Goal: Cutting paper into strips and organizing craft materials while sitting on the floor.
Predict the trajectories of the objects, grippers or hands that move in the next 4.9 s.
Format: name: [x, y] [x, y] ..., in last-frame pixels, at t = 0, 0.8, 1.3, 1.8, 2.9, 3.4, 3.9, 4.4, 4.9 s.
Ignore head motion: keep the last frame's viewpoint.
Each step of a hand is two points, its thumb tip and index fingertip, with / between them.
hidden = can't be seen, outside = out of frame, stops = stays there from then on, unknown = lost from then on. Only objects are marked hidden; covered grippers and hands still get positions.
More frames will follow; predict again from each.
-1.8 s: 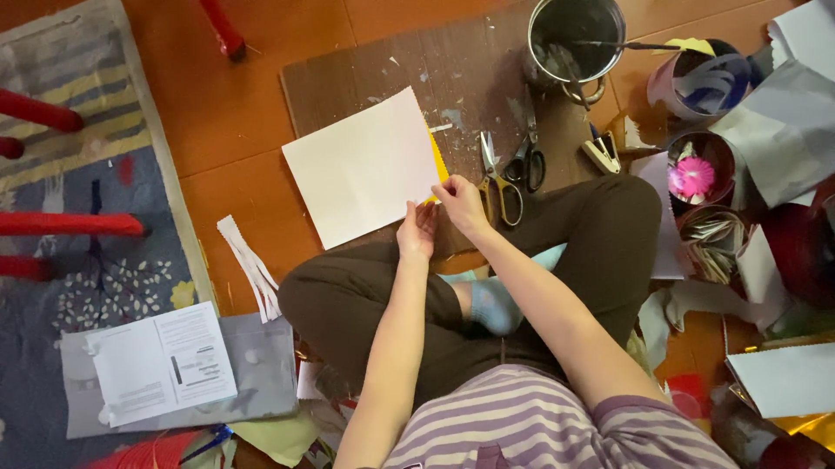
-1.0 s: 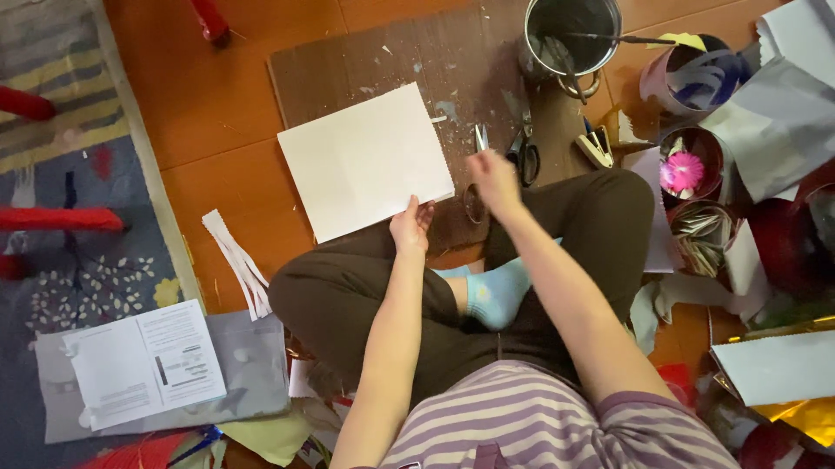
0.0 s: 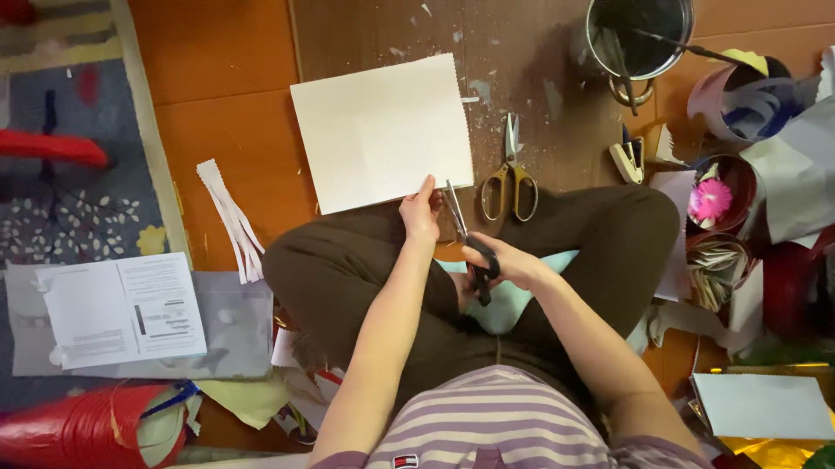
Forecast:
black pinking shears: [471, 244] [454, 221] [452, 209] [449, 189] [437, 149] [439, 138] [437, 136] [537, 98] [542, 105]
left hand: [432, 176]/[429, 187] [432, 178]/[428, 191] [434, 184]/[429, 199] [435, 187]/[433, 195] [433, 179]/[429, 187] [433, 189]/[427, 197] [433, 189]/[428, 194] [454, 188]/[466, 201] [407, 85]/[403, 58]
right hand: [461, 248]/[459, 244] [437, 233]/[442, 218] [434, 219]/[438, 202] [433, 199]/[435, 183] [417, 152]/[433, 125] [418, 137]/[434, 112] [414, 138]/[429, 112] [531, 135]/[531, 103] [448, 132]/[465, 114]

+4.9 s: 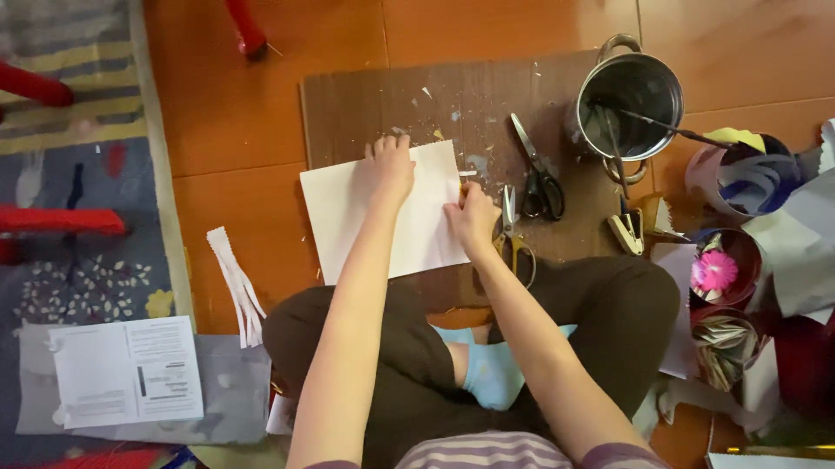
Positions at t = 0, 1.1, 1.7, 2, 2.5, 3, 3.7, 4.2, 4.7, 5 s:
large white paper sheet with yellow band: [385, 212] [461, 401] [711, 340] outside [824, 282] stops
yellow and white paper strip: hidden [510, 344] [510, 344] [510, 344] [510, 344] [472, 315] [452, 370] outside outside outside
left hand: [409, 162]/[405, 138] [403, 397]/[410, 380] [464, 315]/[463, 293] [444, 309]/[445, 299] [443, 296]/[445, 289] [455, 299]/[453, 297] [438, 311]/[442, 296] [430, 403]/[436, 397] [352, 422]/[351, 414] [359, 456]/[361, 460]
right hand: [447, 207]/[464, 190] [529, 385]/[560, 331] [693, 428]/[682, 418] [830, 384]/[825, 379] [743, 299]/[761, 293] [483, 299]/[487, 268] [470, 317]/[468, 312] [474, 355]/[472, 329] [509, 367]/[513, 364] [523, 363]/[523, 364]

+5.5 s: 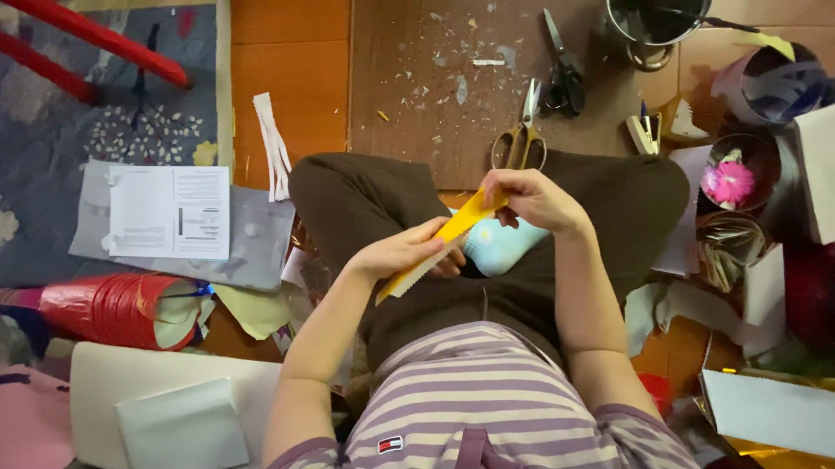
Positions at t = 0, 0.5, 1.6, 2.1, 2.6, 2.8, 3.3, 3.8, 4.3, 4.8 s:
yellow and white paper strip: [444, 238] [443, 220] [449, 227] [491, 160] [506, 150] [492, 161] [435, 138] [433, 134] [452, 151] [449, 199]
black pinking shears: [562, 68] [562, 68] [562, 68] [562, 68] [562, 68] [562, 68] [562, 68] [562, 46] [493, 116] [462, 148]
left hand: [443, 239]/[461, 229] [458, 219]/[460, 210] [454, 208]/[459, 225] [469, 193]/[478, 203] [453, 189]/[458, 184] [454, 188]/[455, 188] [376, 99]/[379, 107] [410, 101]/[413, 99] [429, 114]/[438, 102] [441, 149]/[434, 133]
right hand: [505, 199]/[486, 206] [445, 190]/[442, 182] [505, 145]/[503, 149] [459, 183]/[463, 185] [471, 162]/[475, 163] [485, 144]/[489, 149] [494, 141]/[494, 147] [557, 93]/[576, 59] [463, 153]/[483, 112] [463, 176]/[464, 142]

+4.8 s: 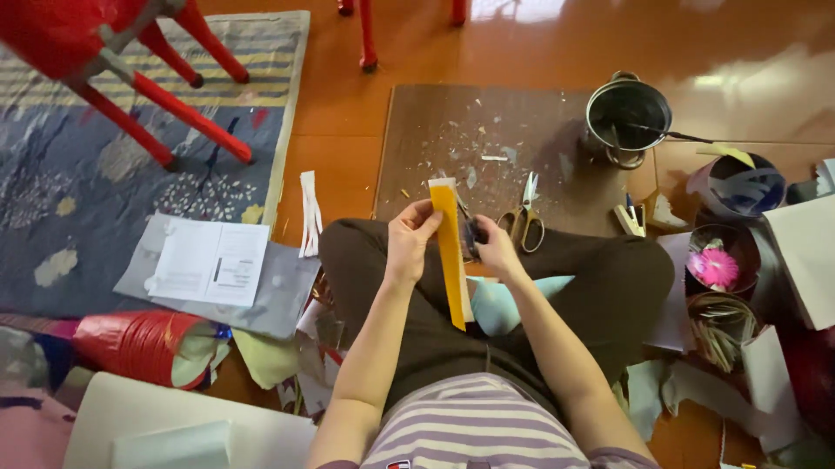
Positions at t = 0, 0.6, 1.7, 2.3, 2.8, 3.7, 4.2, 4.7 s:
yellow and white paper strip: [451, 253] [455, 254] [461, 271] [462, 270] [463, 273] [464, 268] [473, 257] [476, 243]
black pinking shears: [467, 221] [493, 197] stops
left hand: [447, 213]/[442, 201] [453, 224]/[450, 215] [461, 231]/[480, 240] [467, 234]/[481, 235] [472, 240]/[483, 247] [474, 253]/[484, 253] [465, 240]/[480, 260] [476, 244]/[489, 254]
right hand: [468, 245]/[469, 217] [467, 211]/[470, 204] [474, 223]/[475, 223] [474, 221]/[476, 223] [470, 222]/[486, 194] [466, 229]/[468, 225] [458, 242]/[463, 238] [464, 233]/[469, 236]

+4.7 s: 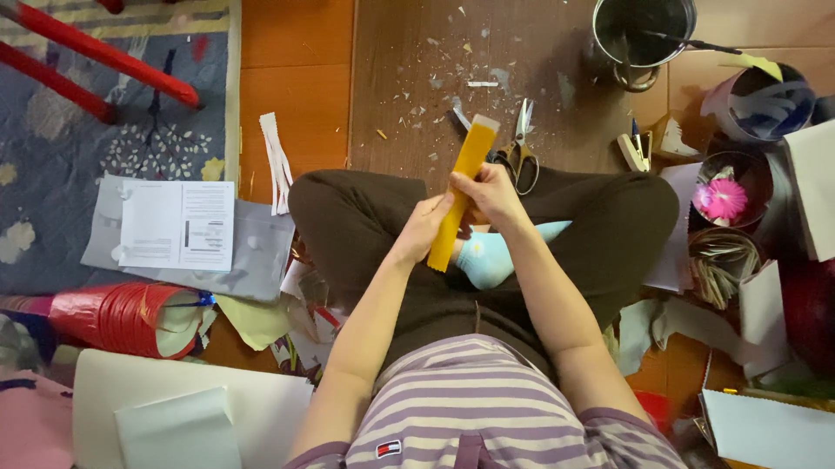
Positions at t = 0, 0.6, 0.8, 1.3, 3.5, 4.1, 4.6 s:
yellow and white paper strip: [462, 193] [468, 210] [465, 210] [493, 186] [443, 192] [395, 190] [381, 192]
black pinking shears: [493, 152] [493, 152] [493, 152] [493, 152] [529, 125] [428, 188] [420, 220]
left hand: [461, 196]/[476, 205] [471, 224]/[471, 244] [465, 222]/[463, 240] [435, 222]/[445, 226] [423, 148]/[424, 152] [378, 146]/[383, 150] [363, 167]/[371, 180]
right hand: [448, 180]/[454, 183] [484, 150]/[489, 150] [492, 146]/[493, 144] [550, 128]/[554, 128] [519, 135]/[528, 120] [441, 240]/[426, 186] [418, 255]/[414, 199]

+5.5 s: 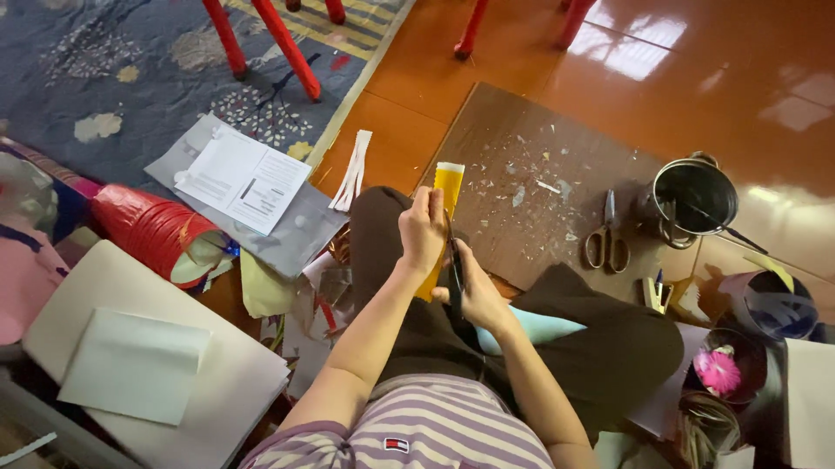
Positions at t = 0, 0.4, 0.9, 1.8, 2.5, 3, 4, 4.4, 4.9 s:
yellow and white paper strip: [442, 224] [448, 228] [449, 209] [444, 198] [441, 199] [434, 195] [435, 203] [453, 217] [460, 209]
black pinking shears: [455, 267] [460, 253] [457, 248] [454, 258] [456, 256] [451, 256] [461, 253] [613, 242] [641, 250]
left hand: [439, 192]/[436, 207] [444, 199]/[442, 215] [437, 198]/[441, 215] [436, 194]/[432, 212] [432, 194]/[432, 214] [429, 194]/[430, 211] [420, 163]/[448, 177] [465, 192]/[468, 182] [473, 192]/[473, 185]
right hand: [428, 291]/[452, 240] [430, 276]/[448, 241] [432, 277]/[448, 240] [425, 284]/[452, 232] [435, 276]/[451, 238] [428, 277]/[448, 237] [449, 275]/[463, 240] [605, 275]/[624, 248] [620, 267]/[634, 252]

